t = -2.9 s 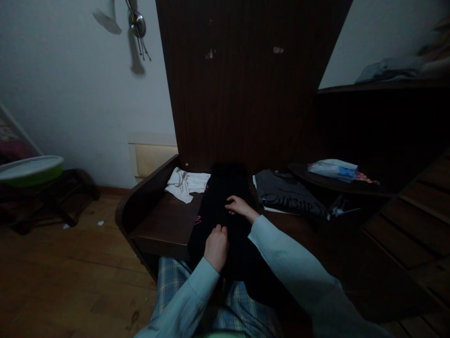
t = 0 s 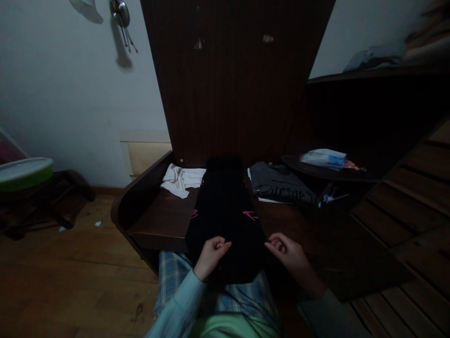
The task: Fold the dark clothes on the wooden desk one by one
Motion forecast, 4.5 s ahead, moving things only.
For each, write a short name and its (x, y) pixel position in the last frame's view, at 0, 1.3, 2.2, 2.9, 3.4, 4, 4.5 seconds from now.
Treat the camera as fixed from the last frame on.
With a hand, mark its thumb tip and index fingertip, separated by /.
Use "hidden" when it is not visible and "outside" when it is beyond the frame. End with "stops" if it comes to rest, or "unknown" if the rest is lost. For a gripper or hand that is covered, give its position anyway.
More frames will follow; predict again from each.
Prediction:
left hand: (235, 243)/(222, 250) (229, 245)/(227, 232) (228, 249)/(230, 238) (227, 226)/(233, 224) (219, 229)/(226, 229) (188, 235)/(187, 232) (187, 233)/(185, 231)
right hand: (266, 243)/(270, 244) (225, 196)/(225, 197) (219, 192)/(223, 196) (220, 191)/(218, 184) (218, 195)/(217, 192) (219, 238)/(223, 239) (220, 229)/(224, 230)

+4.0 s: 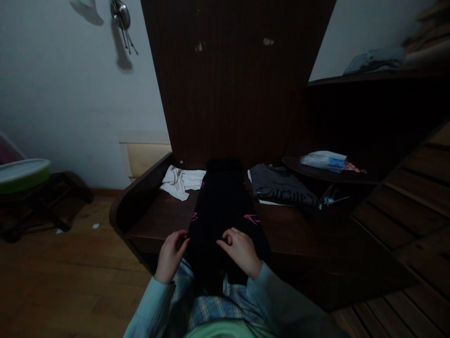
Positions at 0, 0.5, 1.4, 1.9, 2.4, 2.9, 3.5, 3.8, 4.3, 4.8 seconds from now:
left hand: (188, 239)/(187, 235) (187, 237)/(185, 235) (189, 239)/(182, 232) (192, 235)/(189, 233) (186, 237)/(183, 235) (186, 233)/(184, 233) (184, 231)/(182, 233) (187, 234)/(187, 235) stops
right hand: (220, 242)/(223, 243) (221, 233)/(224, 234) (219, 238)/(223, 230) (214, 237)/(218, 235) (220, 239)/(226, 228) (202, 231)/(204, 229) (209, 230)/(203, 231) (211, 229)/(205, 230) (212, 240)/(212, 236) (230, 235)/(229, 235)

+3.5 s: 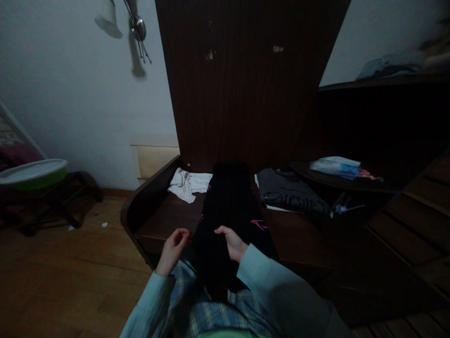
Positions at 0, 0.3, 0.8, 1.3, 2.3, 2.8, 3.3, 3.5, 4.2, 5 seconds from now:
left hand: (191, 233)/(189, 235) (194, 236)/(193, 237) (193, 236)/(192, 233) (193, 236)/(195, 234) (223, 239)/(224, 240) (227, 243)/(233, 237) (232, 248)/(233, 243) (229, 246)/(233, 247) (227, 250)/(226, 255) (227, 252)/(226, 256)
right hand: (216, 233)/(210, 233) (218, 232)/(211, 233) (219, 244)/(219, 239) (237, 240)/(236, 239) (232, 233)/(234, 235) (237, 226)/(237, 235) (238, 241)/(234, 242) (239, 241)/(235, 242) (238, 240)/(238, 246) (235, 248)/(236, 254)

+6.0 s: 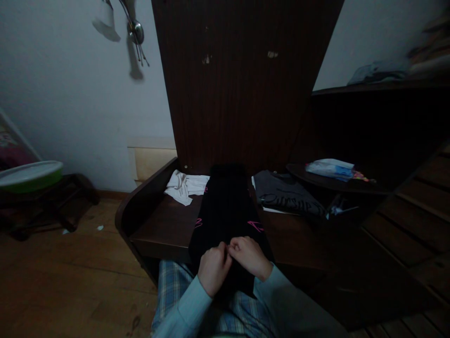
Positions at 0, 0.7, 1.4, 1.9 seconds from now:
left hand: (226, 252)/(226, 255) (224, 212)/(225, 205) (221, 208)/(223, 200) (225, 212)/(226, 205)
right hand: (231, 246)/(231, 254) (234, 205)/(232, 205) (228, 193)/(229, 193) (228, 185)/(229, 185)

